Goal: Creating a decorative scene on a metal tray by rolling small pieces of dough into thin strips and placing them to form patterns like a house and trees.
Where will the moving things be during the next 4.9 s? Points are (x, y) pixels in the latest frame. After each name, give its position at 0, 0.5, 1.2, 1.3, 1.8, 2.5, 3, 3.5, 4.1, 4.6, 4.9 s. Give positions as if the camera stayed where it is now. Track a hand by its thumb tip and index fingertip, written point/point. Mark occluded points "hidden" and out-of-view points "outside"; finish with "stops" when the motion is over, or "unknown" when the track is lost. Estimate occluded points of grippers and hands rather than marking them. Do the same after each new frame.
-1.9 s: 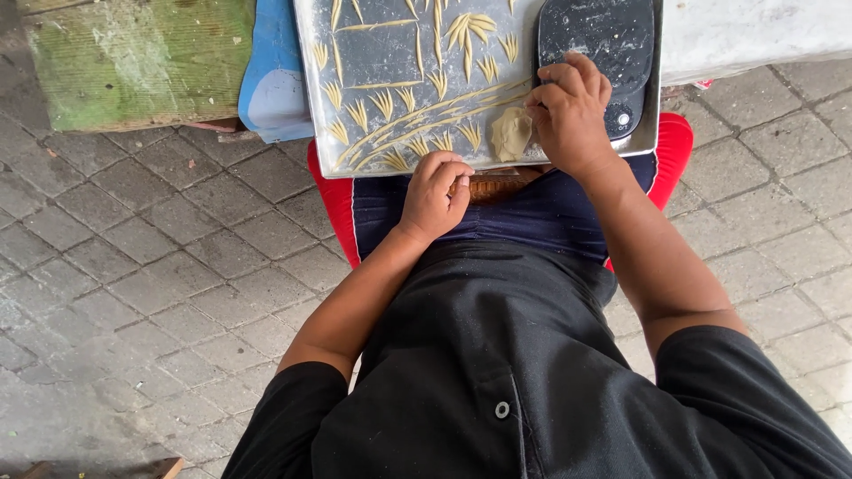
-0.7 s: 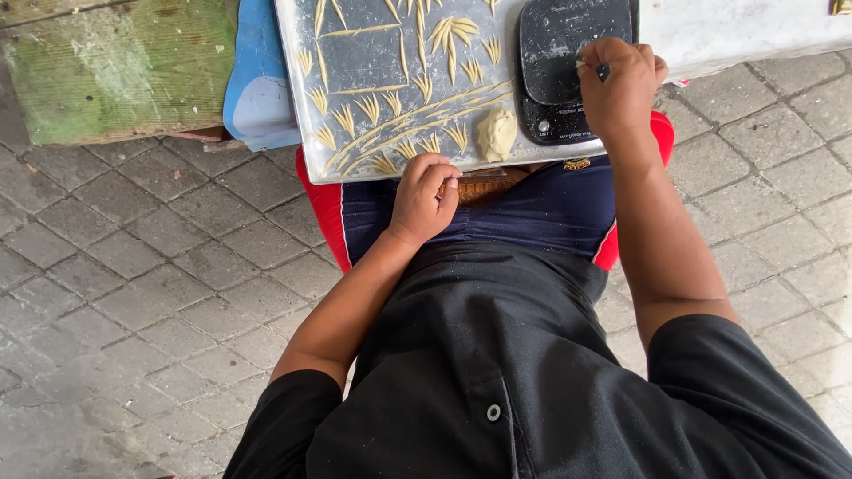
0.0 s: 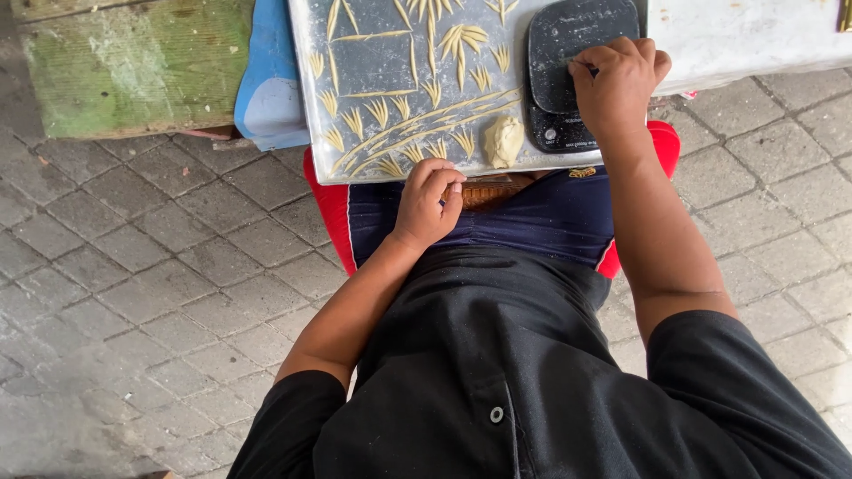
small dough piece rolled into a strip: (572, 68) (508, 140) (511, 173) (556, 147) (548, 159) (447, 164) hidden hidden (430, 128) (395, 75) (379, 52)
left hand: (454, 185)/(461, 177) (448, 179)/(452, 174) (499, 170)/(500, 169) (496, 151)/(496, 152) (494, 142)/(487, 136) (402, 99)/(491, 64) (454, 115)/(493, 56) (431, 134)/(472, 62) (355, 100)/(459, 44) (327, 106)/(375, 52) (286, 178)/(304, 156)
right hand: (572, 64)/(576, 64) (506, 143)/(507, 143) (518, 166)/(524, 163) (555, 149)/(559, 143) (539, 162)/(548, 153) (462, 148)/(461, 131) (535, 122)/(581, 24) (491, 64)/(578, 2) (457, 96)/(448, 95) (395, 111)/(390, 104) (350, 14)/(353, 12)

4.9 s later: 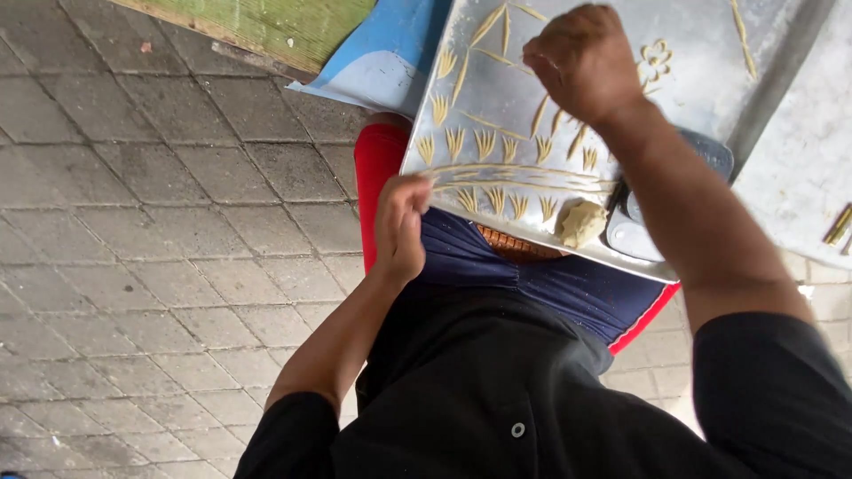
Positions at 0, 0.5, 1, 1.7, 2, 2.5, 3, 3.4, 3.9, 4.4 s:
small dough piece rolled into a strip: (526, 102) (504, 38) (493, 26) (489, 29) (488, 28) (487, 24) (485, 20) (486, 23) (488, 17) (489, 15)
left hand: (408, 210)/(428, 188) (382, 223)/(391, 209) (385, 220)/(392, 207) (386, 217)/(393, 206) (386, 216)/(392, 206) (386, 215)/(392, 206) (385, 214)/(391, 205) (420, 195)/(416, 181) (481, 90)/(484, 43) (489, 93)/(487, 38)
right hand: (524, 55)/(528, 55) (509, 8)/(516, 24) (524, 7)/(529, 17) (502, 31)/(502, 23) (489, 33)/(490, 28) (489, 36)/(494, 23) (485, 36)/(514, 9) (487, 34)/(512, 10) (489, 52)/(514, 8) (487, 51)/(509, 6)

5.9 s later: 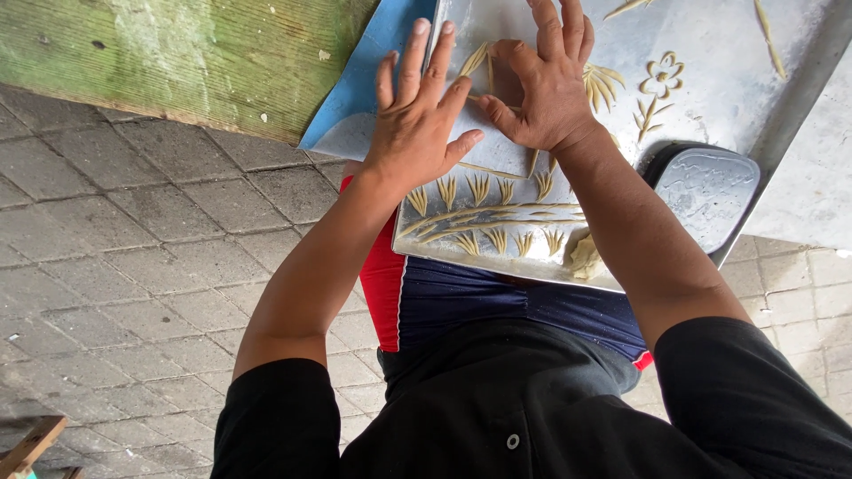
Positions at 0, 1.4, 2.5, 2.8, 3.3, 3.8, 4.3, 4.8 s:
large dough lump: (584, 255) (584, 255) (604, 252) (604, 250) (613, 278) (619, 291) stops
small dough piece rolled into a strip: hidden hidden hidden hidden (647, 244) (586, 320) (622, 320) (618, 332)
left hand: (479, 135)/(462, 86) (418, 186)/(405, 155) (597, 260)/(602, 229) (592, 253)/(598, 227) (597, 278)/(603, 246) (582, 309)/(583, 307) (619, 315)/(613, 311) (616, 327)/(595, 315)
right hand: (478, 99)/(494, 49) (474, 98)/(482, 60) (607, 234)/(609, 229) (612, 233)/(616, 236) (650, 248)/(650, 246) (589, 331)/(601, 332) (630, 326)/(639, 330) (620, 350)/(630, 344)

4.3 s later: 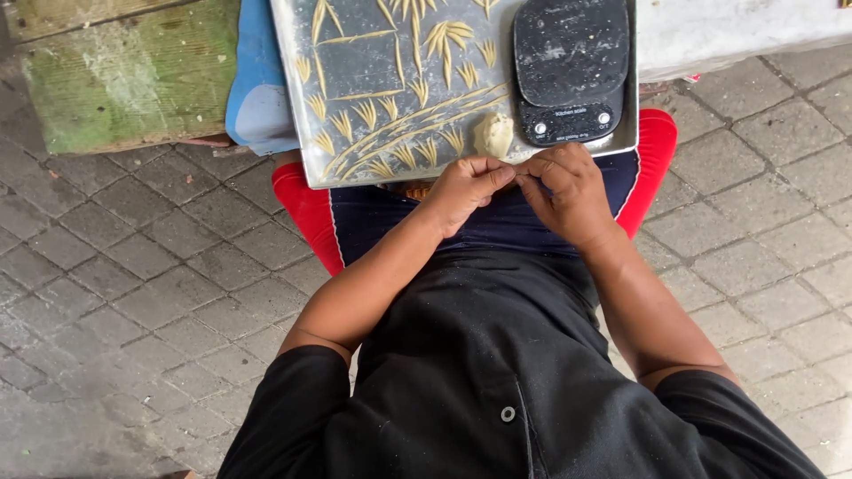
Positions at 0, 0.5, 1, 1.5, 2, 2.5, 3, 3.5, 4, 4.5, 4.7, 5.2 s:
small dough piece rolled into a strip: (515, 173) (529, 194) (569, 66) (558, 68) (442, 157) hidden hidden hidden (429, 146) (415, 143) (409, 142) (394, 139)
left hand: (516, 173)/(518, 175) (531, 193)/(517, 194) (468, 202)/(471, 206) (439, 165)/(447, 186) (395, 101)/(485, 62) (423, 81)/(464, 15) (424, 120)/(496, 50) (399, 136)/(467, 72) (352, 107)/(440, 51) (395, 112)/(444, 48) (385, 116)/(448, 61) (318, 116)/(383, 47)
right hand: (516, 172)/(522, 171) (527, 205)/(533, 195) (575, 64)/(571, 66) (569, 57)/(563, 70) (451, 162)/(447, 151) (458, 156)/(492, 53) (445, 163)/(487, 80) (455, 126)/(503, 33) (438, 138)/(431, 131) (449, 78)/(485, 5) (451, 76)/outside (402, 147)/(397, 131)

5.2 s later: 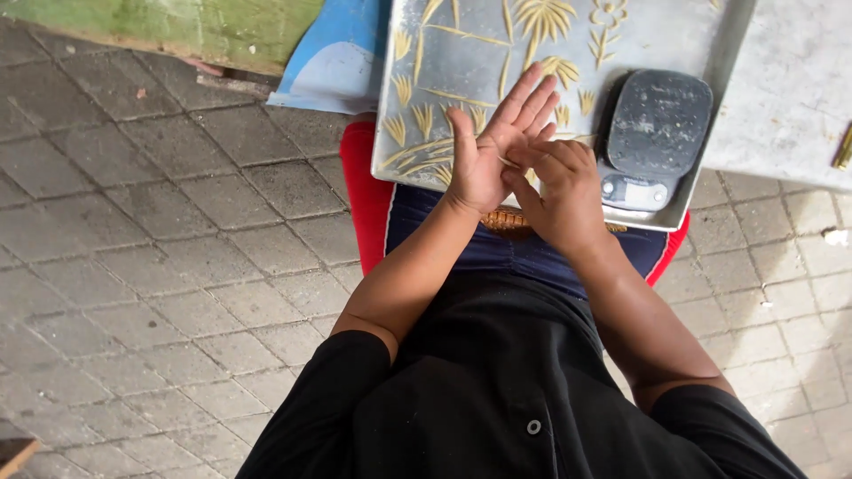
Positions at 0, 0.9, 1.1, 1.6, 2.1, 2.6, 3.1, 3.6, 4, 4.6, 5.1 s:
small dough piece rolled into a strip: (509, 161) (440, 14) (438, 15) (431, 5) (433, 3) (431, 8) outside stops
left hand: (447, 112)/(537, 68) (430, 64)/(413, 34) (432, 62)/(416, 31) (435, 66)/(418, 29) (441, 64)/(425, 24) (441, 65)/(425, 27) (442, 67)/(425, 27) (442, 67)/(424, 28) (440, 69)/(424, 30) (441, 70)/(424, 28) (516, 146)/(511, 112)
right hand: (509, 169)/(514, 153) (441, 12)/(445, 10) (439, 15)/(440, 12) outside/(438, 8) outside/(445, 9) (432, 0)/(438, 11) (448, 2)/(452, 6) (442, 21)/(442, 10) (441, 15)/(444, 4) outside (577, 166)/(571, 157)

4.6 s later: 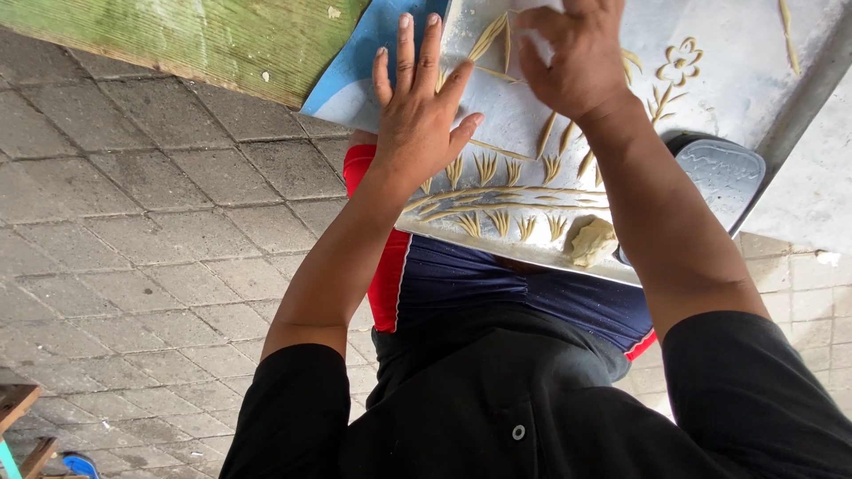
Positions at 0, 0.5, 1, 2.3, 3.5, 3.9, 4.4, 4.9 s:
large dough lump: (591, 241) (591, 241) (593, 242) (593, 239) (604, 257) hidden hidden hidden
small dough piece rolled into a strip: hidden hidden hidden (657, 219) (675, 212) (588, 313) hidden hidden
left hand: (480, 116)/(468, 70) (551, 215)/(552, 179) (591, 250)/(586, 227) (589, 251)/(589, 216) (596, 260)/(604, 239) (603, 252)/(686, 260) (662, 323)/(714, 257) (644, 340)/(692, 254)
right hand: (524, 34)/(518, 20) (608, 229)/(603, 214) (612, 223)/(607, 231) (658, 213)/(658, 214) (679, 202)/(672, 204) (590, 319)/(593, 310) (672, 325)/(803, 320) (653, 320)/(795, 329)

